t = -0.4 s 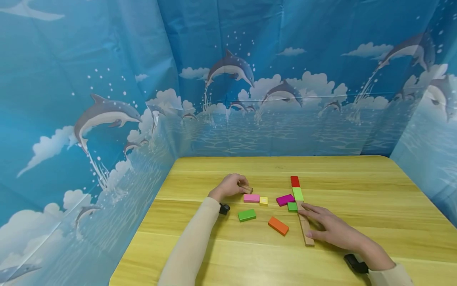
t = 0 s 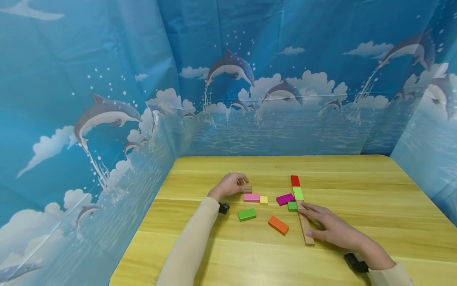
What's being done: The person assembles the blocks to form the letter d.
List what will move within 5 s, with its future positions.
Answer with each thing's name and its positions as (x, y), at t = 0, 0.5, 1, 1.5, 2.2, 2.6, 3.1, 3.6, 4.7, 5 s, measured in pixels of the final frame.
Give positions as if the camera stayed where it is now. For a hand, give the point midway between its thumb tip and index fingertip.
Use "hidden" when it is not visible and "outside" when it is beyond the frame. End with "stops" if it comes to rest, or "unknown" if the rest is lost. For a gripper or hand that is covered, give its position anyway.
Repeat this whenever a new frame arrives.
short plain wooden block: (246, 189) (254, 187) (264, 188) (265, 194) (269, 199) (271, 201) (272, 201) stops
small yellow block: (264, 200) (264, 200) (264, 200) (264, 200) (267, 207) (268, 210) (269, 214) stops
left hand: (254, 186) (262, 184) (273, 184) (274, 191) (278, 198) (281, 201) (285, 203) stops

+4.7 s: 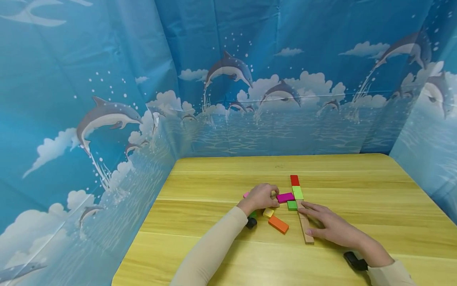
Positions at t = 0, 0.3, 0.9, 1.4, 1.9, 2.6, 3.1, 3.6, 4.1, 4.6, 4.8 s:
pink block: (246, 195) (246, 195) (246, 195) (246, 195) (246, 195) (249, 202) (249, 202) (250, 203) (253, 206) (257, 208) (258, 209)
left hand: (287, 200) (287, 200) (284, 193) (272, 188) (265, 194) (261, 198) (259, 201) (260, 203) (264, 207) (269, 208) (269, 208)

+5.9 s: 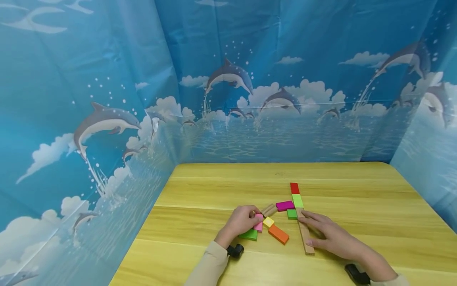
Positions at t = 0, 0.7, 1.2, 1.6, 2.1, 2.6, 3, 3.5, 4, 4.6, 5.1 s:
long green block: (249, 234) (249, 234) (249, 234) (249, 234) (249, 234) (253, 235) (252, 236) (250, 235) (251, 235) (258, 239) (266, 240)
left hand: (269, 217) (269, 218) (269, 218) (267, 215) (260, 218) (253, 228) (252, 232) (254, 235) (254, 235) (262, 238) (270, 241)

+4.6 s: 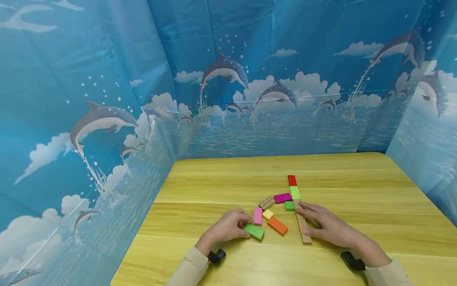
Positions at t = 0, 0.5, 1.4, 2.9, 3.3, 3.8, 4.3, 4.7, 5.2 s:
long green block: (254, 231) (262, 233) (264, 233) stops
left hand: (260, 231) (268, 233) (270, 233) (269, 215) stops

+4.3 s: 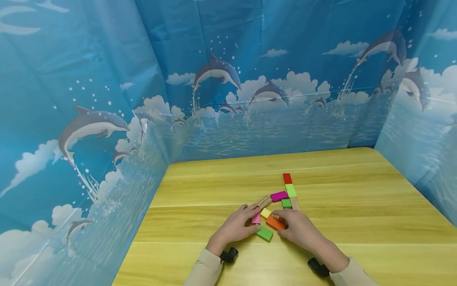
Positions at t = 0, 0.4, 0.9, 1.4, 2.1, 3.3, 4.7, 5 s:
orange block: (276, 223) (277, 223) (277, 223) (278, 227) (281, 236) stops
right hand: (281, 222) (284, 222) (284, 222) (285, 228) (288, 237) (286, 241) (284, 216) (278, 211)

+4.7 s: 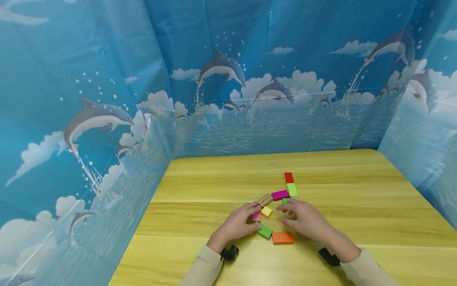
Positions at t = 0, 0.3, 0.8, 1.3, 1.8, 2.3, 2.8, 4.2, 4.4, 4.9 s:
small yellow block: (266, 211) (266, 211) (266, 211) (266, 210) (271, 212) (274, 212) (281, 217) (297, 232) (298, 234) (300, 240)
right hand: (285, 215) (279, 210) (272, 210) (271, 210) (276, 212) (278, 211) (287, 215) (304, 230) (305, 233) (306, 241)

